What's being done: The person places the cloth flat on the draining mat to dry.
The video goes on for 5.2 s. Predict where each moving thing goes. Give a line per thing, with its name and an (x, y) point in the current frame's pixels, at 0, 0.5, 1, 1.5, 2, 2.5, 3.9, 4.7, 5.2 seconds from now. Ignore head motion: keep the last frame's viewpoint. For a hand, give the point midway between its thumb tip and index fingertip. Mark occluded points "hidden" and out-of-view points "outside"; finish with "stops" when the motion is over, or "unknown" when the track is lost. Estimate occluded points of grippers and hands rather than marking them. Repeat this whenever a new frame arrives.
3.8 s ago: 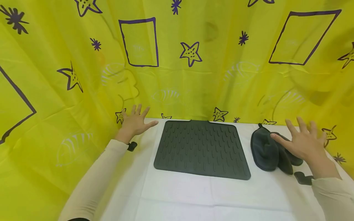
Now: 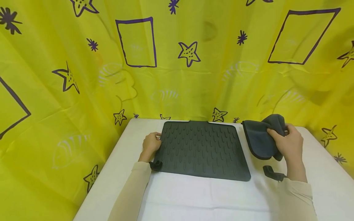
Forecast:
dark gray cloth: (265, 137) (256, 134) (235, 133) (222, 135) (213, 135) (202, 131) (188, 145) (191, 143) (193, 142)
left hand: (162, 138) (162, 138) (162, 138) (162, 138) (162, 138) (162, 138) (166, 137) (190, 165) (189, 165)
right hand: (278, 128) (267, 125) (245, 124) (232, 126) (223, 126) (212, 121) (199, 140) (205, 154) (215, 146)

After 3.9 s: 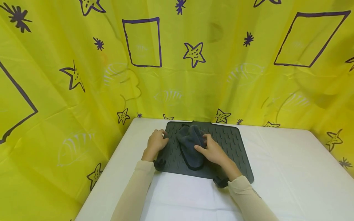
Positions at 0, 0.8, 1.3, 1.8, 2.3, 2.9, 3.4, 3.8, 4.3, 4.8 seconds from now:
dark gray cloth: (191, 145) (195, 144) (197, 143) (202, 144) (201, 142) (199, 149) (199, 149) (199, 150) (201, 150) (201, 154)
left hand: (170, 137) (194, 166) (193, 166) (188, 163) (179, 156) (177, 158) (178, 152) (177, 152) (176, 146) (175, 146)
right hand: (202, 141) (209, 155) (219, 147) (233, 141) (231, 147) (227, 153) (225, 151) (225, 155) (235, 156) (246, 161)

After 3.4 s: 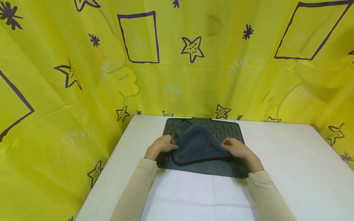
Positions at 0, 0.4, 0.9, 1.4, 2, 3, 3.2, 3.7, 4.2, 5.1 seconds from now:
left hand: (177, 149) (177, 149) (176, 143) (174, 144) (176, 141) (175, 143) (179, 141) (183, 146) stops
right hand: (224, 147) (225, 151) (235, 152) (246, 158) (232, 150) (231, 148) (228, 145) (214, 151) (214, 150) (220, 144)

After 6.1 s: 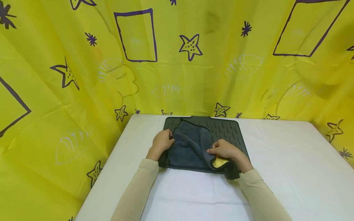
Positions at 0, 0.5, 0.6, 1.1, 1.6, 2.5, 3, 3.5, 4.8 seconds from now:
dark gray cloth: (195, 147) (199, 146) (200, 146) (200, 146) (200, 147) (202, 143) stops
left hand: (175, 138) (175, 137) (176, 135) (180, 130) (180, 130) (179, 121) (176, 120) (176, 121) (176, 125)
right hand: (215, 153) (223, 136) (225, 134) (229, 136) (229, 144) (234, 132) (231, 125) (232, 128) (231, 133)

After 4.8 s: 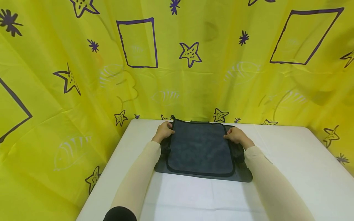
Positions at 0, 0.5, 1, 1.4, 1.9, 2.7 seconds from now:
left hand: (175, 130) (175, 130) (183, 131) (184, 140) stops
right hand: (230, 138) (230, 138) (228, 135) (221, 145) (222, 145) (222, 149)

